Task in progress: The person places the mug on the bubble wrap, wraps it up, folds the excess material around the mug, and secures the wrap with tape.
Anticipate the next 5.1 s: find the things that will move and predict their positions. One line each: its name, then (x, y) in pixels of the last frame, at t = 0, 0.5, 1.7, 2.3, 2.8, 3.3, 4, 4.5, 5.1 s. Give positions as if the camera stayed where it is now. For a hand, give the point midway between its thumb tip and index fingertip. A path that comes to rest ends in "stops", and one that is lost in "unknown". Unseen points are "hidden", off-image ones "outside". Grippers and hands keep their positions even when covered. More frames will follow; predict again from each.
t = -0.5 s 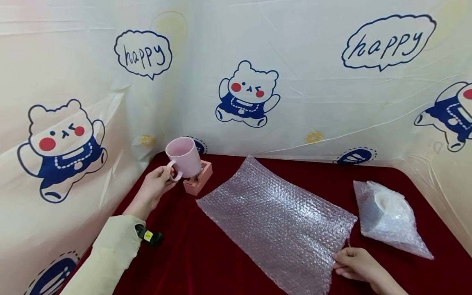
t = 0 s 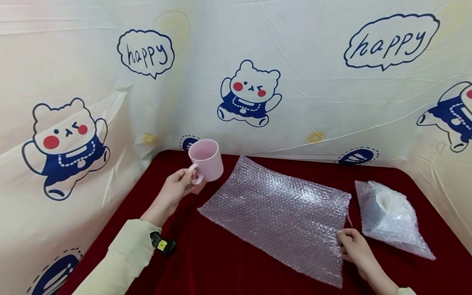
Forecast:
pink mug: (206, 160) (229, 167) (269, 183) (276, 187) stops
bubble wrap sheet: (280, 215) (279, 211) (281, 206) (281, 206) (281, 206) (281, 207) (279, 206) (278, 205) (266, 201)
left hand: (187, 174) (208, 180) (247, 195) (254, 198) (257, 198) (258, 196) (214, 186) (217, 189) (218, 185)
right hand: (331, 236) (333, 223) (331, 212) (330, 213) (330, 213) (331, 214) (331, 233) (331, 219) (312, 183)

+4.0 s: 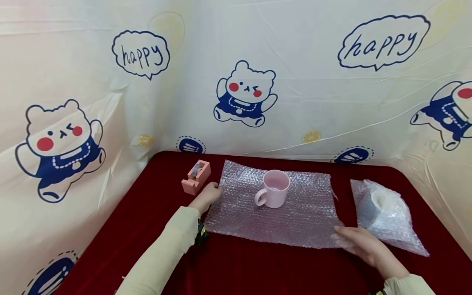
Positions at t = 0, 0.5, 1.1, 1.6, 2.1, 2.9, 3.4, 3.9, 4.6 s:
bubble wrap sheet: (276, 206) (274, 204) (262, 201) (260, 199) (260, 199) (258, 198) (258, 197) (259, 197) (262, 200)
left hand: (211, 187) (214, 190) (215, 186) (215, 185) (217, 185) (218, 183) (226, 177) (240, 170) (259, 169)
right hand: (327, 232) (327, 218) (308, 182) (288, 174) (276, 186) (268, 193) (272, 199) stops

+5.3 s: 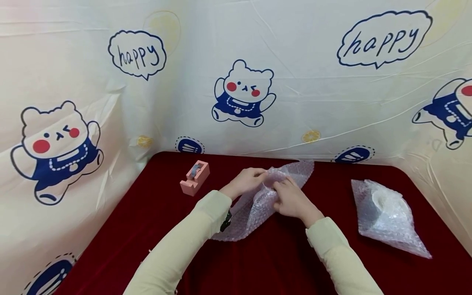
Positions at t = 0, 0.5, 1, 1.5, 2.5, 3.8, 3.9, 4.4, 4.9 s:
bubble wrap sheet: (262, 201) (264, 201) (267, 200) (269, 200) (271, 198) stops
right hand: (268, 199) (269, 191) (278, 180) (278, 181) (282, 176) (297, 184) (295, 181) (290, 178) (286, 176)

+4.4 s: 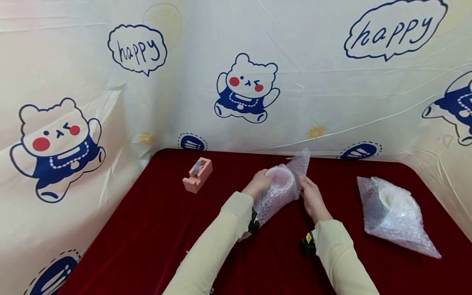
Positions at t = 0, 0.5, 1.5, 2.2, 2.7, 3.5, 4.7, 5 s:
bubble wrap sheet: (277, 192) (276, 193) (275, 194) (271, 196) (266, 199) (266, 199) (274, 191) (274, 191)
left hand: (264, 174) (264, 174) (264, 174) (263, 169) (242, 183) (236, 208) (255, 184) (257, 182)
right hand: (295, 175) (291, 173) (282, 169) stops

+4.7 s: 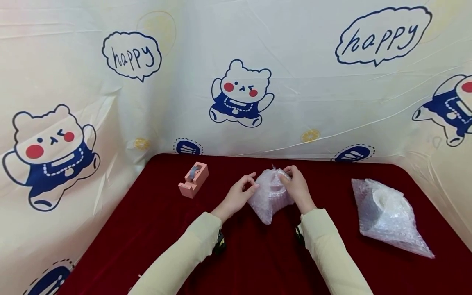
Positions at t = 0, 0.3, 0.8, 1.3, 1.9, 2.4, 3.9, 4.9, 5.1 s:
left hand: (251, 187) (253, 186) (257, 181) (257, 183) (257, 182) (255, 178) (180, 180) (180, 177) (177, 175)
right hand: (275, 174) (275, 174) (276, 173) (273, 171) (265, 178) stops

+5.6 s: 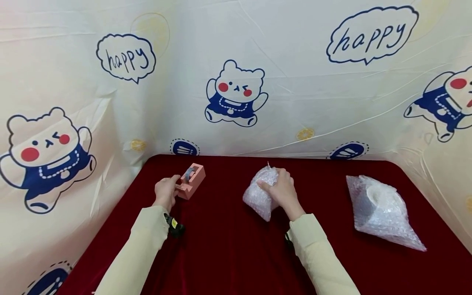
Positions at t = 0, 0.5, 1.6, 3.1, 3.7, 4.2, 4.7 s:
piece of clear tape: (181, 178) (179, 185) (180, 187) (166, 179) (236, 168) (258, 169) (260, 171)
left hand: (169, 178) (162, 186) (163, 193) (162, 183) (231, 181) (251, 184) (251, 183)

